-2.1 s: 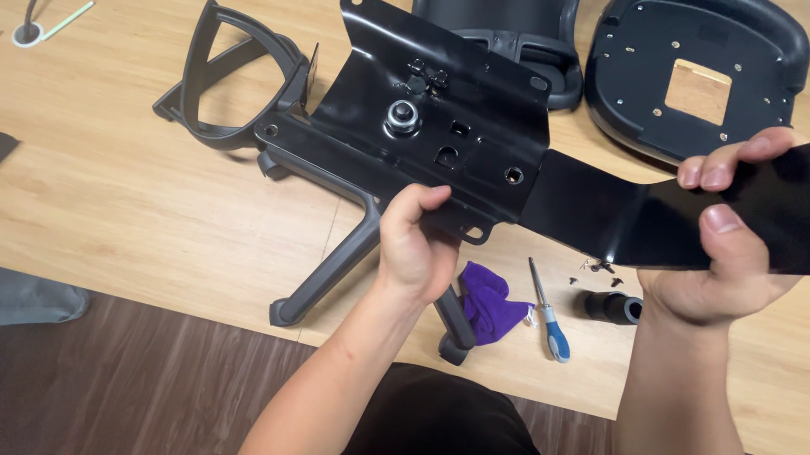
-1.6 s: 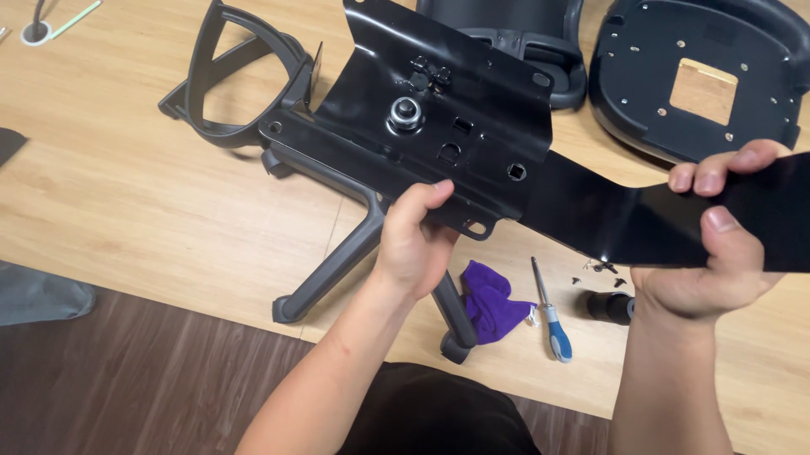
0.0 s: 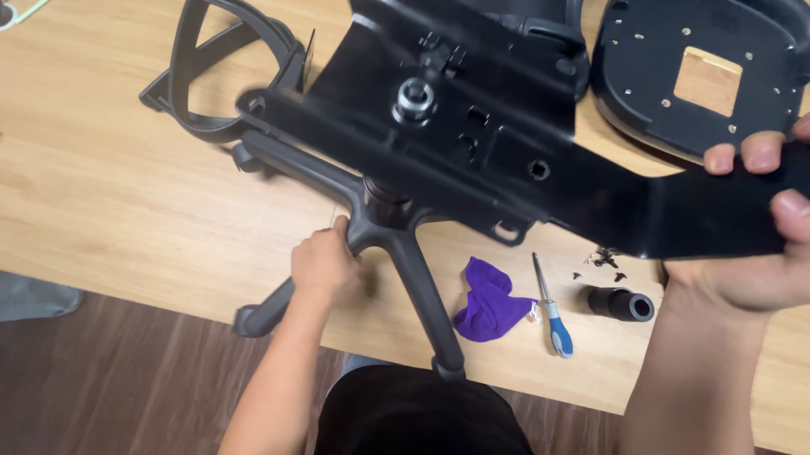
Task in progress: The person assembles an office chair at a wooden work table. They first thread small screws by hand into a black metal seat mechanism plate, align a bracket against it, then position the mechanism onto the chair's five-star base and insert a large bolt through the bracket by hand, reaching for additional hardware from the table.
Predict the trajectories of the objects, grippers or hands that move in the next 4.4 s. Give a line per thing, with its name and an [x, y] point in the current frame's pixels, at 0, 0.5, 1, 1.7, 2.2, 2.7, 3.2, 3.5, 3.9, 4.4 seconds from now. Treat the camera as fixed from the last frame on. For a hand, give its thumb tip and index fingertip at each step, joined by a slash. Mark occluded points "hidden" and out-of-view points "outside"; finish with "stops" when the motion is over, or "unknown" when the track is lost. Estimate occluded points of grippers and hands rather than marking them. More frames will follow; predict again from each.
five-star chair base with column and seat mechanism: [390, 192] [343, 187] [314, 199] [364, 170] [393, 167] [376, 155] [357, 122] [360, 126] [340, 136] [340, 136]
black L-shaped metal bracket: hidden [634, 226] [561, 248] [518, 244] [518, 242] [504, 233] [486, 232] [483, 236] stops
left hand: [358, 256]/[346, 228] [263, 265]/[265, 239] [141, 251]/[161, 227] [271, 193]/[277, 175] [285, 161]/[287, 143] [305, 138]/[308, 121] [300, 112]/[303, 93] [302, 116]/[305, 93] [470, 247]/[449, 217] [432, 193]/[419, 185]

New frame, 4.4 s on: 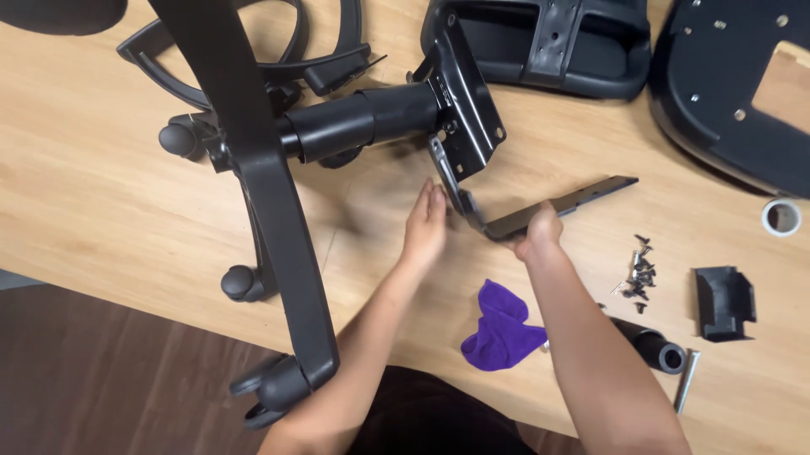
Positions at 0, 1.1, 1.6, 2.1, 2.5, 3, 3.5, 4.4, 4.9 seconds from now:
black L-shaped metal bracket: [494, 231] [495, 234] [503, 230] [507, 223] [508, 213] [517, 211] stops
small silver bolt: [635, 262] [635, 262] [643, 253] [558, 116] [434, 114] [440, 115] stops
left hand: [439, 195]/[427, 180] [444, 166]/[446, 168] [445, 161]/[450, 173] [449, 153]/[449, 173] [453, 146]/[446, 172] [462, 143]/[452, 169] [466, 145]/[458, 166] [464, 140]/[449, 168] [465, 140]/[451, 168]
right hand: [545, 197]/[523, 197] [647, 271]/[656, 276] [648, 271]/[654, 274] [600, 119]/[606, 113] [463, 105]/[467, 96] [460, 99]/[469, 99] [466, 96]/[478, 99] [460, 97]/[472, 103] [460, 101]/[479, 106]

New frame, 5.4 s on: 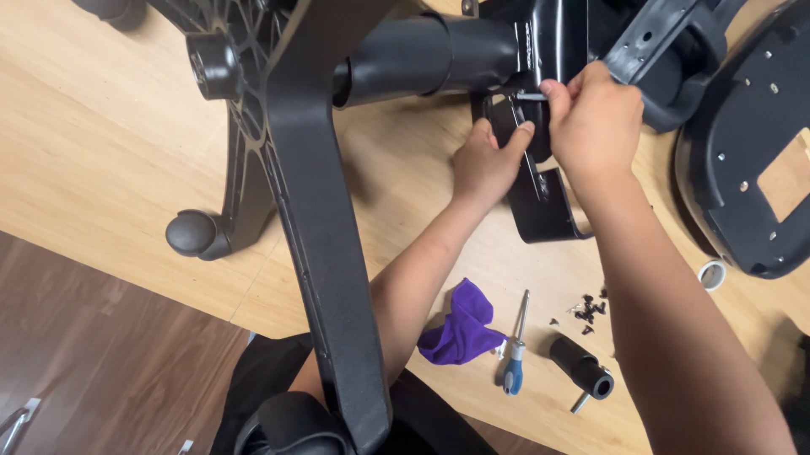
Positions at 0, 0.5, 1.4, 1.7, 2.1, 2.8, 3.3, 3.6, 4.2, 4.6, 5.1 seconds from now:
five-star chair base with column and seat mechanism: [390, 61] [390, 61] [390, 61] [387, 47] [389, 42] [398, 52] [399, 45] [406, 54] [388, 46] [401, 44] [406, 53]
black L-shaped metal bracket: [554, 227] [539, 223] [534, 219] [534, 219] [536, 221] [543, 227] [537, 230] [532, 237] [547, 230] stops
small silver bolt: [532, 96] [524, 90] [533, 77] [536, 80] [536, 80] [532, 95] [529, 96] [529, 100] [532, 88] [541, 93] [551, 98]
left hand: [532, 127]/[511, 141] [525, 117]/[506, 128] [536, 136]/[498, 143] [536, 133]/[498, 146] [562, 133]/[498, 151] [500, 113]/[510, 171] [505, 108]/[507, 167] [539, 164]/[497, 168] [529, 183]/[546, 178] [524, 176]/[550, 182] [528, 152]/[500, 121]
right hand: [550, 83]/[576, 95] [541, 78]/[561, 91] [561, 65]/[568, 54] [594, 51]/[560, 72] [586, 58]/[558, 71] [550, 84]/[541, 89] [542, 88]/[547, 92] [540, 95]/[548, 94] [539, 91]/[553, 92] [542, 91]/[563, 86] [541, 96]/[573, 74]

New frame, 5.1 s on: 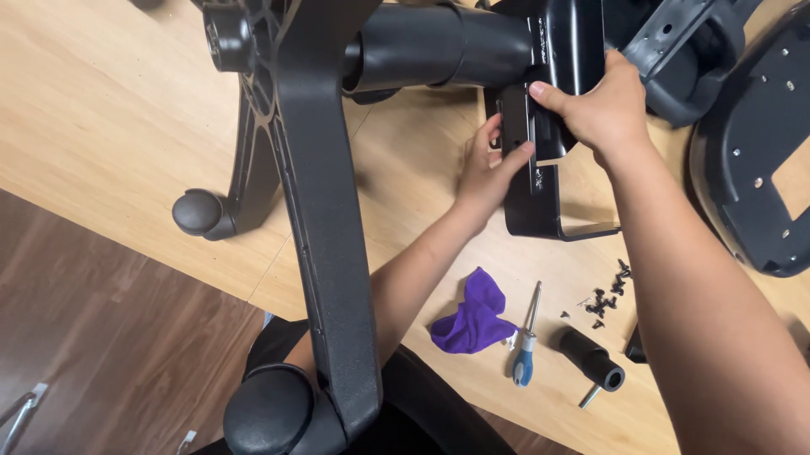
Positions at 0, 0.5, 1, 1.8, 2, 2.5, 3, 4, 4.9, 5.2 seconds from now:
five-star chair base with column and seat mechanism: [402, 47] [435, 48] [435, 48] [435, 48] [435, 48] [435, 48] [435, 48] [431, 71] [448, 90] [444, 81]
black L-shaped metal bracket: [542, 225] [537, 230] [565, 250] stops
small silver bolt: [555, 101] [573, 116] stops
small metal nut with washer: hidden hidden hidden [528, 227] [506, 177] [499, 125] [506, 125] [517, 122] [527, 127] [531, 130]
left hand: [526, 146]/[499, 117] [512, 168]/[492, 135] [507, 189]/[508, 152] [519, 219]/[531, 225] [500, 169]/[505, 171] [489, 112]/[505, 102] [500, 113]/[512, 103] [509, 106]/[505, 108] [467, 125]/[465, 92] [461, 123]/[460, 87]
right hand: [537, 91]/[570, 68] [658, 233]/[652, 237] [579, 302]/[591, 307] [538, 236]/[538, 229] [511, 180]/[509, 174] [497, 136]/[485, 132] [502, 132]/[496, 125] [516, 125]/[495, 121] [524, 131]/[518, 111] [527, 135]/[523, 112]

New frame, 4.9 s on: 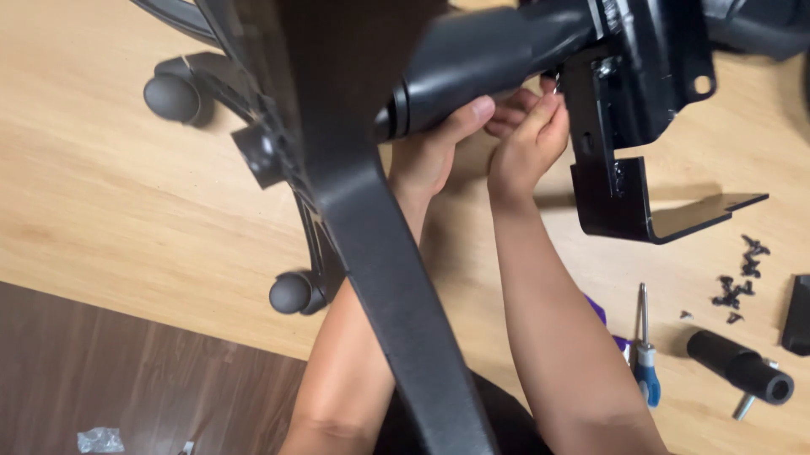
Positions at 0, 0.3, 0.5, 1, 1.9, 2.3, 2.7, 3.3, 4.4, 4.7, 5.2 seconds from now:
five-star chair base with column and seat mechanism: [449, 76] [442, 68] [440, 62] [448, 60] [434, 69] [443, 75] [442, 75] [434, 78] [441, 90] [436, 91] [431, 82]
small metal nut with washer: [557, 86] [563, 89] [562, 81] [550, 90] [532, 110] [541, 109] [542, 105] [534, 103] hidden hidden hidden
left hand: [483, 105]/[474, 71] [476, 104]/[467, 68] [472, 98]/[460, 61] [475, 91]/[448, 21] [461, 91]/[441, 62] [468, 99]/[448, 65] [469, 101]/[453, 72] [465, 96]/[453, 79] [461, 109]/[439, 74] [463, 112]/[445, 72] [457, 100]/[445, 68]
right hand: [555, 92]/[543, 72] [558, 94]/[549, 72] [554, 89]/[543, 74] [551, 96]/[538, 81] [537, 112]/[527, 109] [541, 115]/[527, 109] [542, 114]/[526, 109] [539, 110]/[525, 112] [653, 223]/[603, 198] [651, 221]/[602, 200] [653, 227]/[591, 223]

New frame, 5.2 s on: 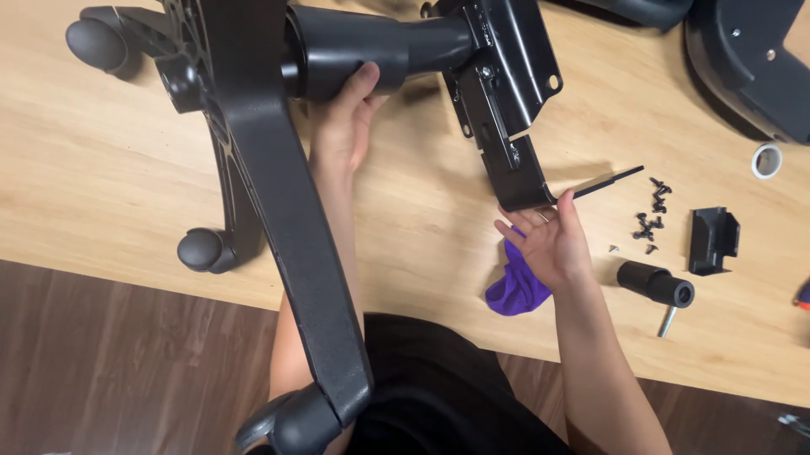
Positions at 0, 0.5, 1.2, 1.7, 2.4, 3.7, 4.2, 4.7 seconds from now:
five-star chair base with column and seat mechanism: [344, 56] [361, 53] stops
black L-shaped metal bracket: [532, 196] [519, 190] [505, 204] [508, 195] [531, 186] [502, 202] [490, 195] [473, 200]
large silver bolt: [668, 320] [668, 320] [630, 314] [686, 160] hidden [520, 125] [511, 120] [482, 124]
left hand: [372, 73]/[360, 42] [473, 134]/[464, 138] [468, 142]/[485, 143] [468, 134]/[488, 135] [492, 128]/[466, 108] [492, 145]/[477, 109] [484, 135]/[475, 116] [470, 134]/[461, 118]
right hand: [573, 192]/[521, 193] [690, 201]/[671, 199] [628, 304]/[640, 298] [682, 163]/[686, 156] [554, 98]/[556, 96] [508, 105]/[508, 108] [514, 100]/[518, 110] [509, 110]/[496, 120]

